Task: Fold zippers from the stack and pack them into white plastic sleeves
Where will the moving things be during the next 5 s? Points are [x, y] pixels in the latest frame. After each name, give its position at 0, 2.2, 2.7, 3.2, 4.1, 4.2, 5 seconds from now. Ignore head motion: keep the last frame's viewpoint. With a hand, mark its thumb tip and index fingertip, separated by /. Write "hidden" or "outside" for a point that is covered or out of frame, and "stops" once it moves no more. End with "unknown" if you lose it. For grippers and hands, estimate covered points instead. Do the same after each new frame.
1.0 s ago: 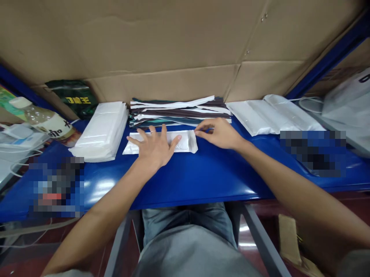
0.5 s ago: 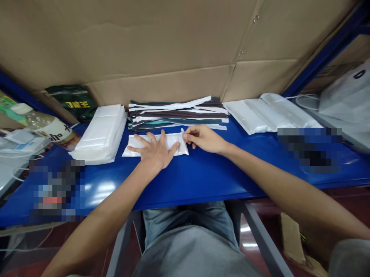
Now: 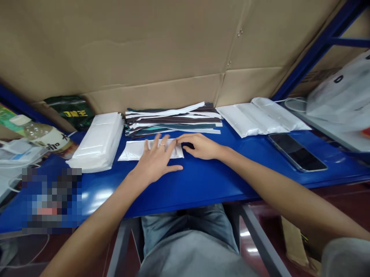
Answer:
filled white plastic sleeve: [151, 149] hidden [276, 105] [276, 109] stops
white zipper: [167, 113] [167, 113] [167, 113] [167, 113] [168, 113] [168, 113] [195, 128]
left hand: [181, 162]/[175, 139] [179, 144]/[176, 146] [178, 147]/[177, 146] [170, 142]/[169, 141] [126, 112]/[129, 113] [126, 111]/[128, 112] [174, 134]/[176, 135]

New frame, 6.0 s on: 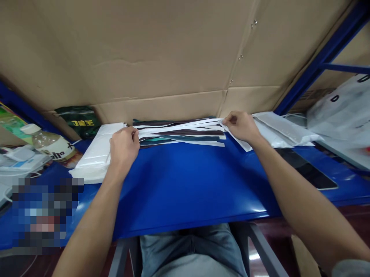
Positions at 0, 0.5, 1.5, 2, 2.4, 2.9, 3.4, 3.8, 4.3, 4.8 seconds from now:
white zipper: [180, 129] [164, 144] [184, 136] [197, 134] [186, 157] stops
white zipper: hidden hidden hidden hidden [177, 127] [177, 127] [178, 125] [185, 127] stops
left hand: [136, 132]/[138, 132] [189, 157]/[184, 162] [158, 144]/[157, 151] [149, 149]/[151, 152] [135, 137]/[134, 138] [134, 129]/[135, 128] [141, 122]/[143, 122] [180, 147]/[180, 151] [184, 148]/[181, 156] [186, 149]/[184, 157]
right hand: [224, 123]/[224, 125] [190, 148]/[191, 143] [223, 130]/[220, 124] [249, 124]/[247, 119] [202, 144]/[195, 140] [182, 172]/[171, 158] [182, 161]/[174, 153] [183, 150]/[183, 152] [187, 149]/[188, 152] [187, 148]/[187, 152]

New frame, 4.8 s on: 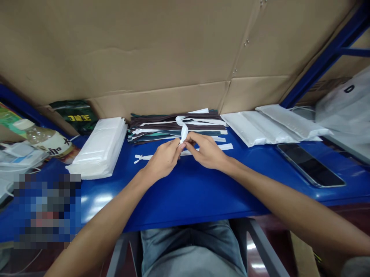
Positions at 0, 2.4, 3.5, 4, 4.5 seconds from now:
white zipper: [181, 120] [188, 145] [184, 151] stops
left hand: [184, 145]/[182, 153] [139, 156]/[135, 162] [137, 123]/[137, 120] [137, 123]/[137, 119] [135, 113]/[134, 112]
right hand: [185, 143]/[186, 147] [240, 137]/[236, 134] [213, 133]/[219, 133] [211, 134]/[215, 134] [208, 135]/[212, 135]

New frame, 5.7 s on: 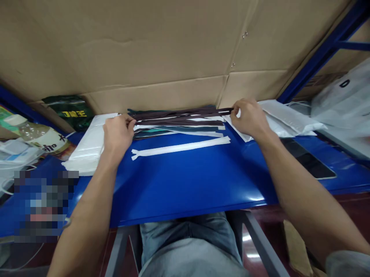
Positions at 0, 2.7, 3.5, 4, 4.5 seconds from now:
brown zipper: [183, 115] [182, 148] stops
brown zipper: hidden [175, 114] [208, 128] [209, 127] [178, 120]
left hand: [137, 122]/[138, 123] [130, 122]/[131, 119] [187, 141]/[187, 144] [179, 139]/[181, 141] [133, 126]/[133, 123]
right hand: [230, 112]/[229, 117] [214, 127]/[222, 129] [184, 143]/[184, 148] [190, 137]/[192, 142] [226, 118]/[225, 121]

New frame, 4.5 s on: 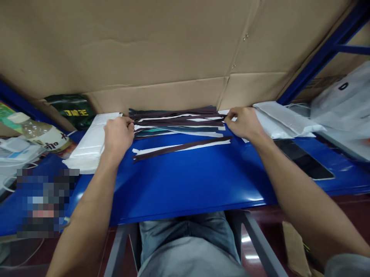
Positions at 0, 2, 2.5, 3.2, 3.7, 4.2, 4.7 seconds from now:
brown zipper: [179, 120] [183, 147] stops
brown zipper: hidden [176, 112] [178, 112] [203, 125] [216, 131] [218, 128] [217, 128]
left hand: [134, 125]/[135, 122] [129, 122]/[129, 116] [130, 119]/[132, 117] [174, 129]/[175, 131] [187, 140]/[188, 143] stops
right hand: [226, 118]/[226, 122] [223, 126]/[232, 127] [215, 130]/[222, 131] [187, 141]/[185, 139] [190, 143]/[192, 146] [185, 140]/[188, 146] [186, 139]/[188, 145]

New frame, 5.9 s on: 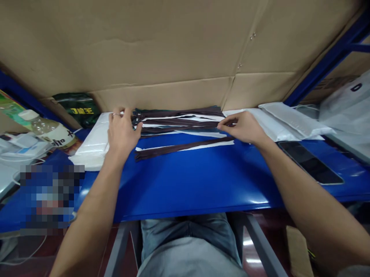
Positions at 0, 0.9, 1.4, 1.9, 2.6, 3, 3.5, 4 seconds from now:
brown zipper: [179, 125] [187, 128] [189, 146] stops
brown zipper: hidden hidden hidden [180, 113] [182, 112] [205, 124] [223, 130] [183, 120]
left hand: [146, 121]/[140, 110] [155, 133]/[155, 137] [139, 153]/[134, 160] [136, 121]/[138, 115] [139, 110]/[139, 110] [173, 125]/[172, 127] [188, 135]/[187, 139] [139, 120]/[139, 118]
right hand: [220, 126]/[220, 128] [221, 127]/[222, 123] [237, 134]/[240, 131] [224, 126]/[234, 128] [217, 128]/[225, 131] [192, 140]/[190, 139] [192, 136]/[196, 143] [230, 119]/[233, 123]

